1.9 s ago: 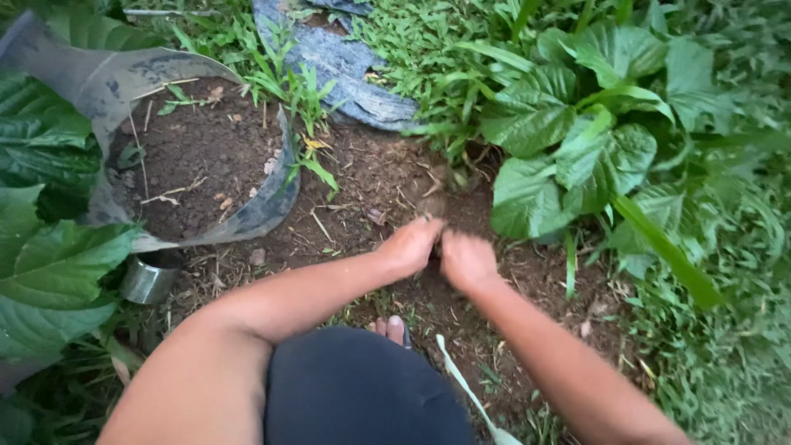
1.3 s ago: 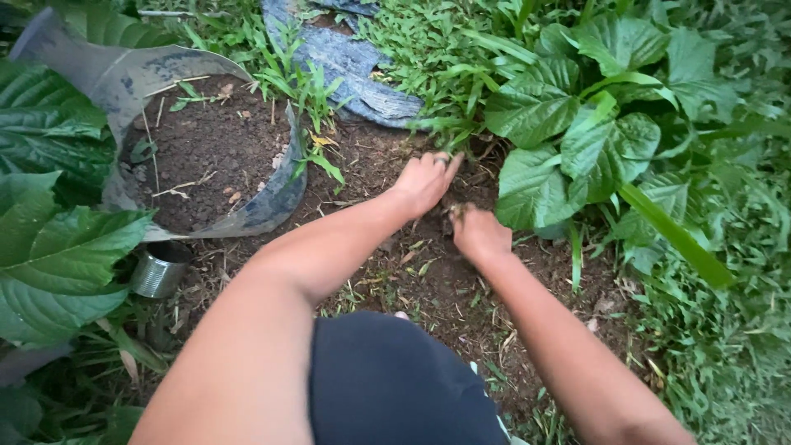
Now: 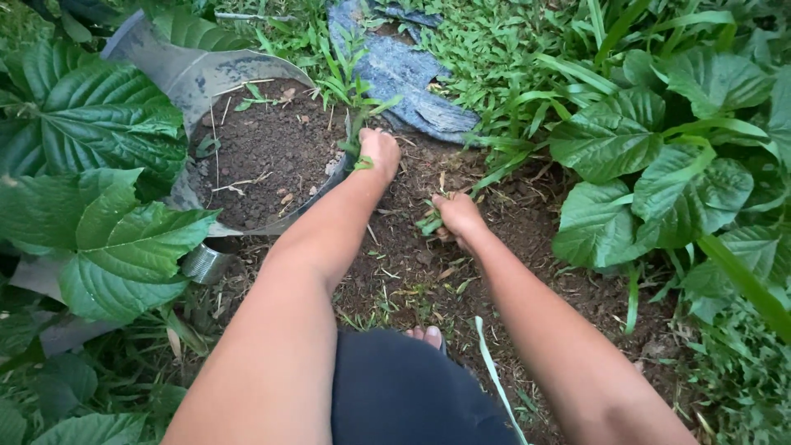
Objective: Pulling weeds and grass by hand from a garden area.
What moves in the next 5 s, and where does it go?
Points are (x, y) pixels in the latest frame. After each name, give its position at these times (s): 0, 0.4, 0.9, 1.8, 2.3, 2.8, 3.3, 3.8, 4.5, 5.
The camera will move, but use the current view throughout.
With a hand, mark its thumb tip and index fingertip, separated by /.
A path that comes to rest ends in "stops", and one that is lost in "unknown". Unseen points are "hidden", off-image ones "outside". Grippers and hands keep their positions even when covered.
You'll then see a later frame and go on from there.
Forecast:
bunch of weeds with dry roots and leaves: (434, 218) (447, 222) (428, 215) (433, 215) (451, 233) (461, 221) (458, 227) (447, 224) (454, 228) (447, 249)
left hand: (387, 153)/(383, 150) (408, 216)/(401, 206) (363, 149)/(361, 129) (410, 198)/(404, 192) (457, 217)/(449, 215) (365, 112)/(358, 98) (363, 134)/(357, 136) (386, 110)/(380, 101) (372, 142)/(360, 141) (415, 217)/(411, 217)
right hand: (435, 198)/(436, 208) (444, 210)/(442, 214) (424, 199)/(433, 197) (441, 198)/(434, 200) (465, 197)/(452, 205) (462, 200)/(455, 206) (456, 207)/(451, 214) (445, 204)/(439, 212) (452, 205)/(447, 212) (455, 204)/(440, 219)

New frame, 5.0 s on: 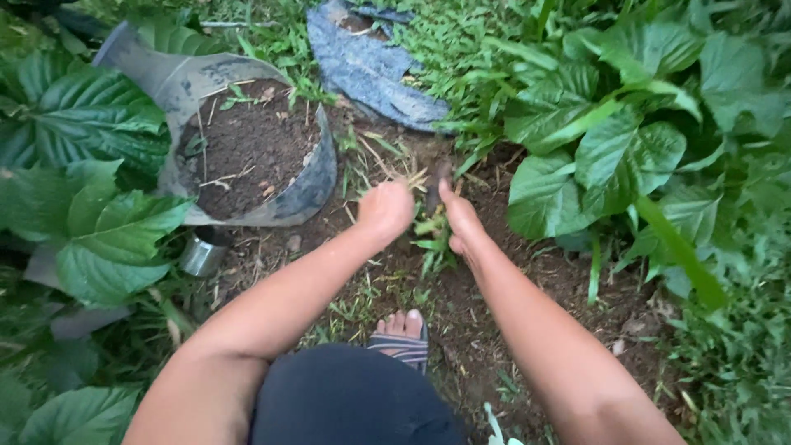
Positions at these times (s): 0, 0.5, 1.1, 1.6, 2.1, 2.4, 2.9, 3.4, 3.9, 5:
bunch of weeds with dry roots and leaves: (434, 226) (483, 234) (481, 264) (527, 250) (530, 207) (543, 189) (512, 236) (504, 219) (509, 213) (485, 163)
left hand: (401, 195)/(398, 196) (384, 189)/(367, 180) (499, 196)/(496, 192) (488, 148)/(492, 138) (550, 112)/(551, 113) (543, 151)/(543, 156) (505, 226)/(501, 223) (494, 166)/(496, 163) (496, 202)/(510, 177) (398, 132)/(389, 117)
right hand: (439, 181)/(427, 198) (487, 207)/(506, 208) (496, 249)/(485, 246) (522, 257)/(553, 254) (546, 173)/(557, 157) (559, 158)/(568, 148) (549, 199)/(542, 199) (537, 183)/(523, 184) (519, 191)/(511, 191) (498, 158)/(500, 162)

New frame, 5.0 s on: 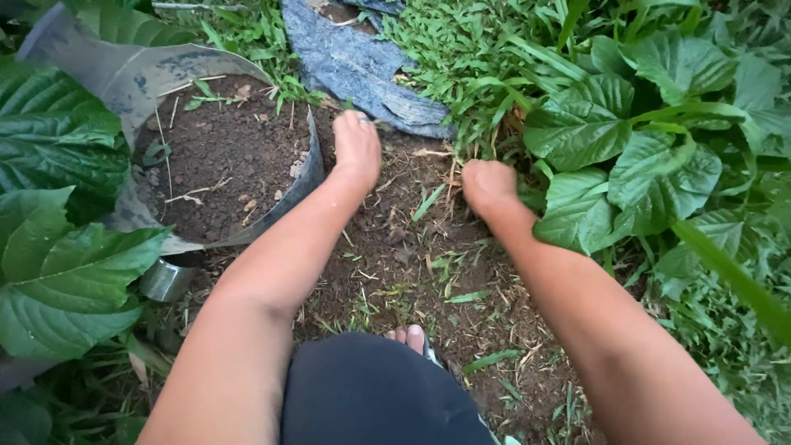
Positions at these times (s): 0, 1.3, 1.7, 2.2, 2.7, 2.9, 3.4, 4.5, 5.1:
bunch of weeds with dry roots and leaves: (460, 179) (505, 188) (514, 161) (504, 221) (493, 276) (487, 225) (456, 179) (369, 309) (372, 362)
left hand: (366, 147)/(356, 129) (502, 132)/(499, 133) (513, 138)/(512, 140) (491, 222)/(482, 221) (442, 131)/(434, 129) (426, 154)/(427, 143) (407, 176)/(407, 180) (391, 303)/(386, 314) (387, 392)/(348, 391)
right hand: (473, 175)/(475, 179) (525, 182)/(530, 175) (537, 187)/(536, 181) (539, 203)/(535, 199) (505, 290)/(500, 277) (490, 237)/(495, 227) (461, 191)/(471, 184) (490, 259)/(472, 243) (464, 258)/(456, 249)

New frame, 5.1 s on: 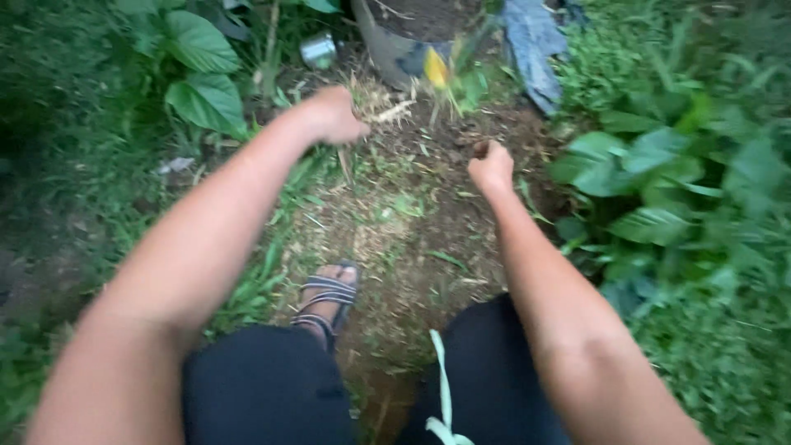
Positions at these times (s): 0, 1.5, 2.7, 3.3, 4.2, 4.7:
bunch of weeds with dry roots and leaves: (373, 114) (134, 167) hidden (100, 311) hidden hidden
left hand: (366, 132)/(343, 119) (129, 200)/(115, 199) (156, 211)/(137, 209) (226, 248)/(235, 231) (288, 146)/(295, 148) (384, 178)/(380, 143)
right hand: (477, 158)/(477, 149) (208, 135)/(178, 99) (285, 238)/(277, 222) (280, 173)/(264, 168) (358, 169)/(352, 157) (423, 205)/(435, 171)

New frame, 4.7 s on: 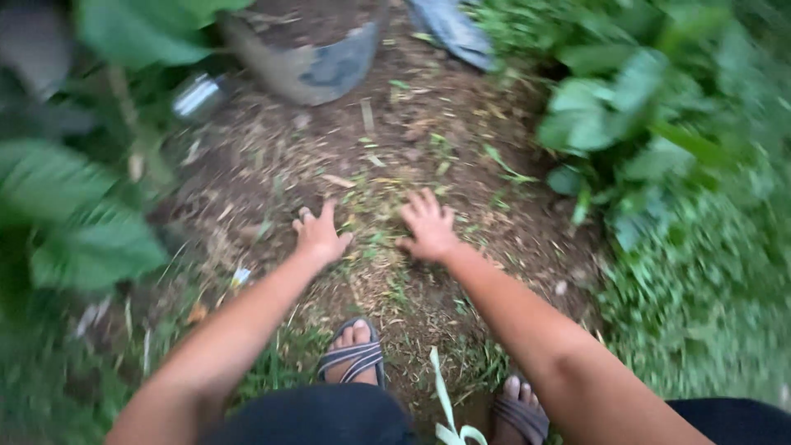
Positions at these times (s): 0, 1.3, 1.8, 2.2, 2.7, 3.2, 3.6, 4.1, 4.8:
left hand: (350, 237)/(328, 203) (565, 224)/(559, 216) (646, 200)/(676, 197) (674, 202)/(659, 190) (674, 204)/(683, 200) (687, 204)/(695, 205) (674, 216)/(668, 215) (681, 230)/(671, 225) (620, 286)/(620, 287)
right hand: (402, 245)/(397, 207) (563, 258)/(568, 245) (590, 278)/(604, 254) (602, 276)/(628, 265) (609, 270)/(602, 273) (572, 324)/(575, 320) (629, 321)/(634, 309) (619, 309)/(607, 326) (587, 355)/(618, 331)

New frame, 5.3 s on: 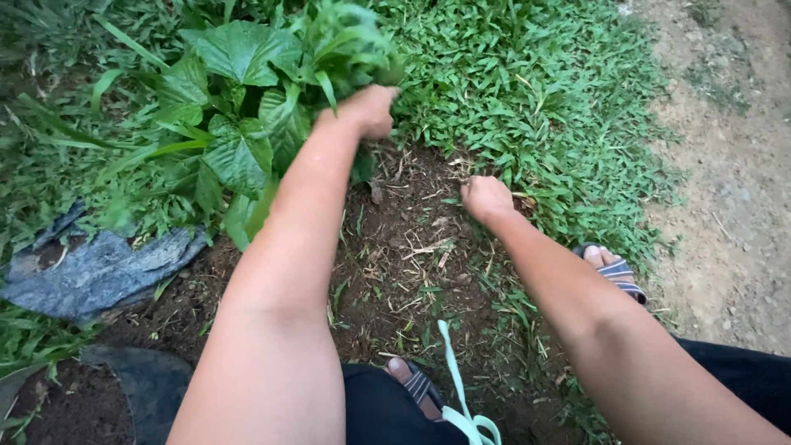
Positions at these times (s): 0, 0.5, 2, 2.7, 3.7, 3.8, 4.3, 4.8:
tuft of green grass: hidden (402, 212) (384, 133) (393, 133) (402, 112) (406, 109) (412, 108) (413, 173)
left hand: (377, 124)/(399, 90) (359, 94)/(370, 71) (345, 87)/(350, 70) (339, 88)/(346, 76) (327, 90)/(337, 70) (328, 90)/(336, 68) (323, 89)/(336, 74) (328, 89)/(335, 76)
right hand: (464, 187)/(473, 196) (420, 221)/(422, 222) (377, 135)/(385, 147) (400, 153)/(400, 122) (401, 114)/(405, 99) (403, 111)/(403, 102) (414, 105)/(421, 117) (420, 171)/(420, 169)

